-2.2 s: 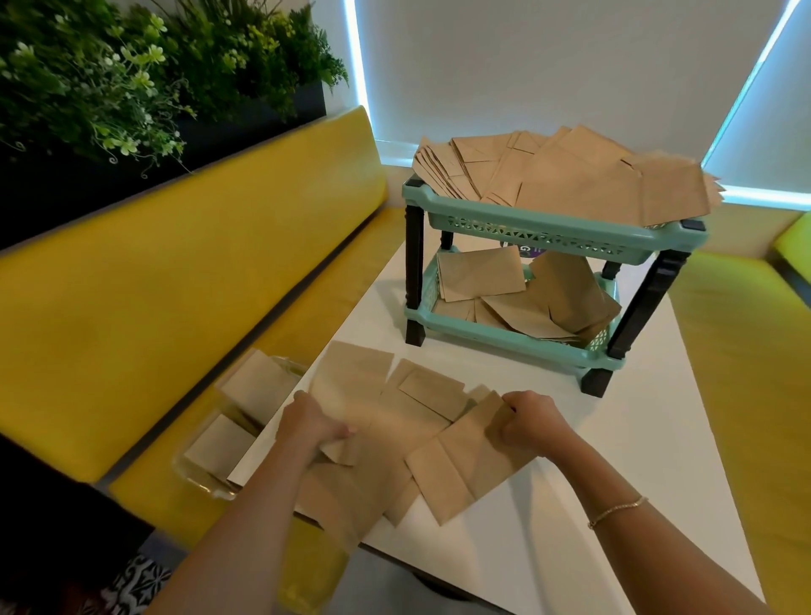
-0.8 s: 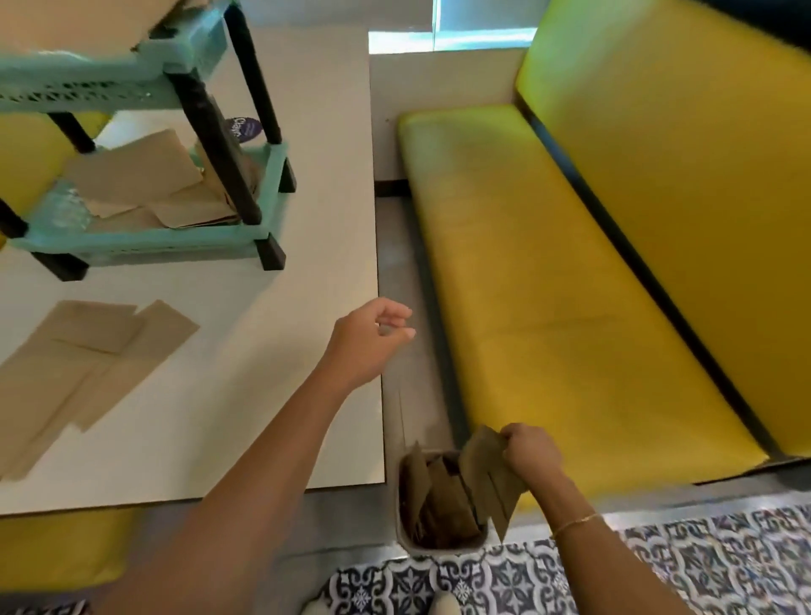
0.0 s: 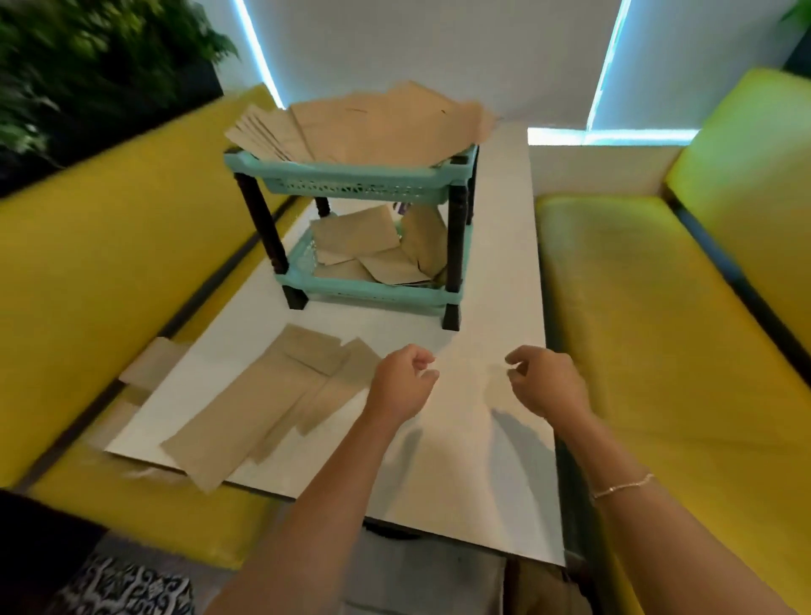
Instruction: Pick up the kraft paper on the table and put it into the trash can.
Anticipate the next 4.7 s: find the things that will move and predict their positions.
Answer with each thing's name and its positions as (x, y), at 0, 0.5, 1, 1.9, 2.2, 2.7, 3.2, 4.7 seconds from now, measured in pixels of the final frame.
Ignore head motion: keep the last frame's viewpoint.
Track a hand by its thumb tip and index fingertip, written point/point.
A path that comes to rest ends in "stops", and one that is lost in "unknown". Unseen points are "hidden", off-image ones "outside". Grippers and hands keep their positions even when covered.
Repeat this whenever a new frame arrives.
long kraft paper bag: (247, 408) (269, 389) (276, 413) (308, 324) (368, 308) (445, 325) (549, 438) (545, 597)
folded kraft paper bag: hidden hidden (295, 352) (295, 352) (343, 394) (348, 390) (488, 428) hidden
left hand: (434, 369)/(431, 357) (283, 402)/(236, 370) (254, 385)/(237, 376) (291, 314)/(290, 317) (352, 386)/(321, 353) (343, 372)/(350, 323) (548, 400)/(558, 366) (488, 373)/(487, 360)
right hand: (512, 365)/(506, 355) (381, 359)/(375, 352) (344, 363)/(340, 351) (325, 372)/(332, 365) (417, 318)/(420, 314) (509, 324)/(495, 310) (614, 389)/(624, 370) (557, 379)/(549, 378)

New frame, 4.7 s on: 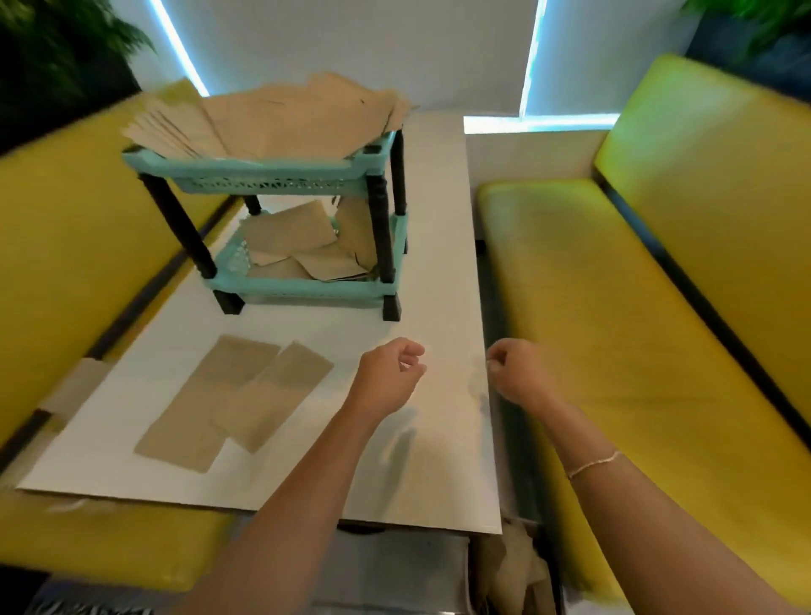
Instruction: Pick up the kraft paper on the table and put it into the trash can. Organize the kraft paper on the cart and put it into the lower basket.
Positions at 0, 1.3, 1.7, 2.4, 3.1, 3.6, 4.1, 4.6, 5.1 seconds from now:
long kraft paper bag: (203, 403) (233, 431) (377, 458) (565, 535) hidden hidden hidden hidden hidden
small kraft paper bag: (274, 396) (276, 406) (427, 406) (584, 552) (552, 572) hidden hidden hidden hidden
stack of kraft paper bags: (317, 120) (317, 120) (317, 120) (317, 120) (317, 120) (317, 120) (317, 120) (294, 81) (287, 87)
left hand: (422, 359)/(421, 346) (243, 416)/(227, 406) (417, 378)/(421, 376) (533, 387)/(533, 379) (503, 361)/(501, 353) (363, 227)/(368, 219) (216, 118)/(219, 101) (218, 57)/(239, 83) (257, 71)/(262, 65)
right hand: (489, 358)/(484, 358) (331, 384)/(349, 374) (468, 374)/(470, 332) (592, 514)/(580, 498) (535, 401)/(531, 388) (414, 212)/(418, 203) (325, 130)/(366, 113) (317, 18)/(309, 9) (342, 88)/(354, 45)

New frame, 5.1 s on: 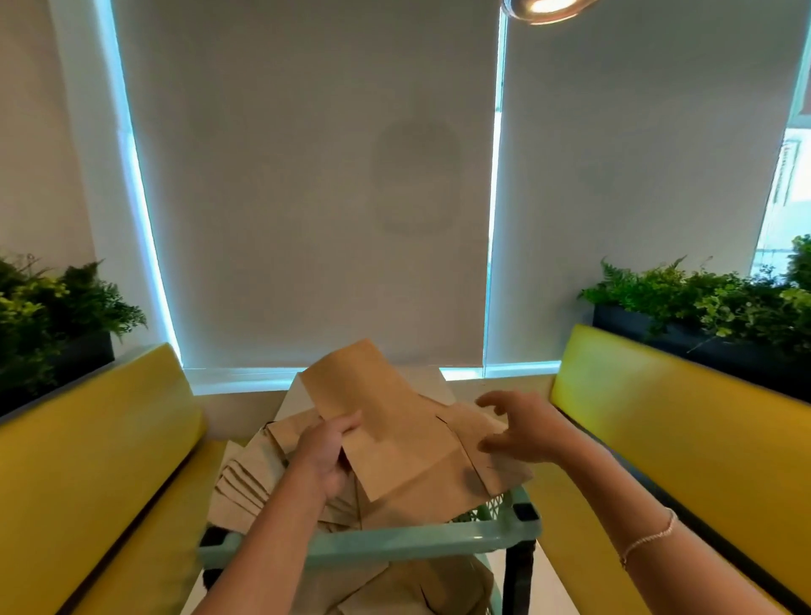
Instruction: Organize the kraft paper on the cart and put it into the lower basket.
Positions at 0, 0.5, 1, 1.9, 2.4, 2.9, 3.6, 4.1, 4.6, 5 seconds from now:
stack of kraft paper bags: (380, 418) (373, 437) (377, 432) (375, 411) (390, 418) (390, 424) (374, 431) (369, 439) (366, 432) (365, 430)
left hand: (367, 416)/(370, 409) (360, 425)/(355, 421) (355, 415)/(359, 418) (350, 395)/(368, 400) (359, 410)/(351, 411) (351, 396)/(362, 414) (352, 423)/(340, 421) (351, 411)/(349, 421) (359, 426)/(354, 425) (353, 423)/(344, 422)
right hand: (473, 440)/(468, 394) (481, 448)/(491, 431) (498, 335)/(488, 334) (388, 490)/(391, 446) (421, 408)/(426, 391) (413, 413)/(423, 401) (472, 469)/(487, 437) (431, 380)/(403, 367) (396, 460)/(386, 433) (473, 464)/(488, 440)

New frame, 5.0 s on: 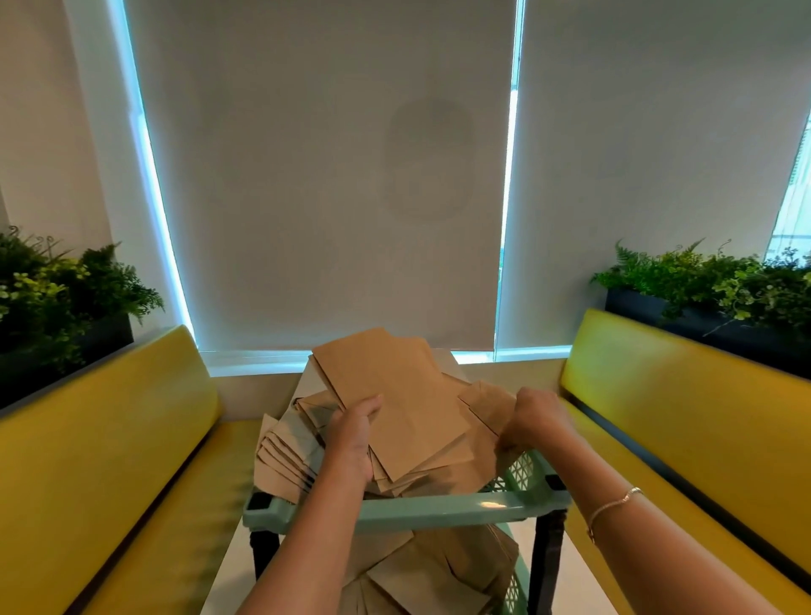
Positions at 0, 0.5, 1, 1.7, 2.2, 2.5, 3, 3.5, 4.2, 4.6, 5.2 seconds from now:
stack of kraft paper bags: (393, 406) (398, 418) (395, 407) (397, 412) (383, 412) (377, 411) (379, 420) (382, 422) (381, 423) (381, 423) (394, 419)
left hand: (383, 398)/(373, 398) (373, 386)/(375, 400) (388, 401)/(376, 401) (370, 389)/(373, 407) (384, 402)/(367, 410) (367, 402)/(357, 406) (369, 407)/(363, 405) (371, 412)/(360, 414) (369, 411)/(360, 410) (370, 413)/(360, 411) (361, 393)/(364, 412)
right hand: (501, 439)/(516, 416) (460, 361)/(440, 350) (450, 402)/(449, 386) (473, 318)/(464, 307) (438, 434)/(419, 435) (450, 400)/(458, 374) (467, 377)/(453, 374) (449, 408)/(456, 386) (422, 402)/(431, 370) (435, 383)/(434, 382) (451, 287)/(433, 278)

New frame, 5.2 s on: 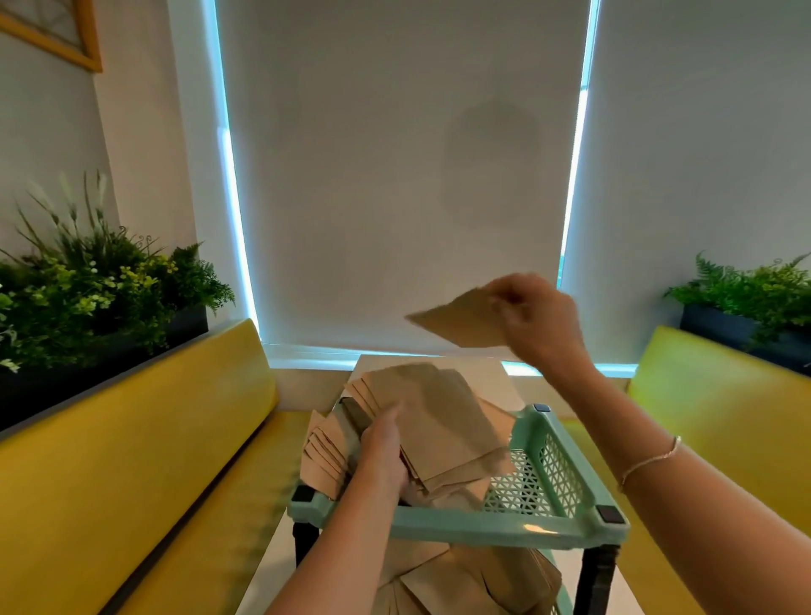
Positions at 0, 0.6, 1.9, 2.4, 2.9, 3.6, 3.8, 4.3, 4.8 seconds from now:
stack of kraft paper bags: (437, 425) (494, 383) (535, 409) (501, 421) (525, 397) (525, 415) (528, 412) (524, 416) (517, 409)
left hand: (406, 396)/(408, 414) (477, 382)/(468, 365) (400, 357)/(397, 351) (444, 367)/(460, 375) (442, 430)/(407, 386) (434, 424)/(417, 425) (412, 361)/(400, 364) (426, 404)/(441, 398) (416, 395)/(452, 392)
right hand: (502, 296)/(484, 286) (502, 385)/(504, 366) (555, 386)/(556, 380) (537, 398)/(540, 395) (528, 377)/(538, 364) (519, 419)/(525, 402) (524, 402)/(531, 394) (539, 375)/(524, 383) (521, 399)/(522, 377)

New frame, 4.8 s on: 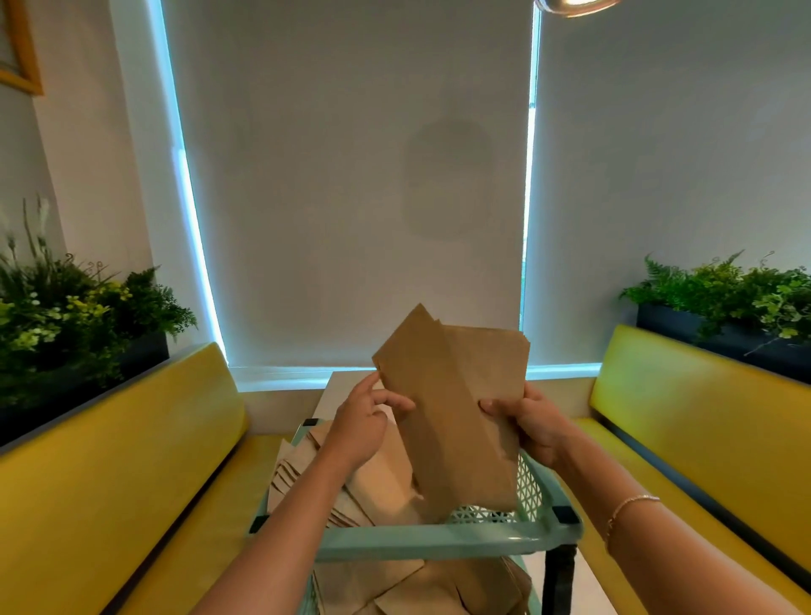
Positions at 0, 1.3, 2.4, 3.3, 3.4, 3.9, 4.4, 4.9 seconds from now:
stack of kraft paper bags: (475, 418) (467, 433) (483, 444) (447, 417) (439, 413) (429, 404) (448, 415) (452, 413)
left hand: (377, 411)/(411, 407) (361, 456)/(341, 412) (409, 449)/(417, 453) (408, 426)/(389, 409) (396, 414)/(378, 404) (381, 410)/(369, 391) (412, 430)/(400, 412) (445, 422)/(426, 395)
right hand: (478, 408)/(479, 386) (461, 441)/(467, 418) (495, 383)/(479, 399) (468, 395)/(469, 383) (470, 392)/(473, 382) (478, 379)/(481, 373) (485, 384)/(484, 373) (484, 376)/(470, 374)

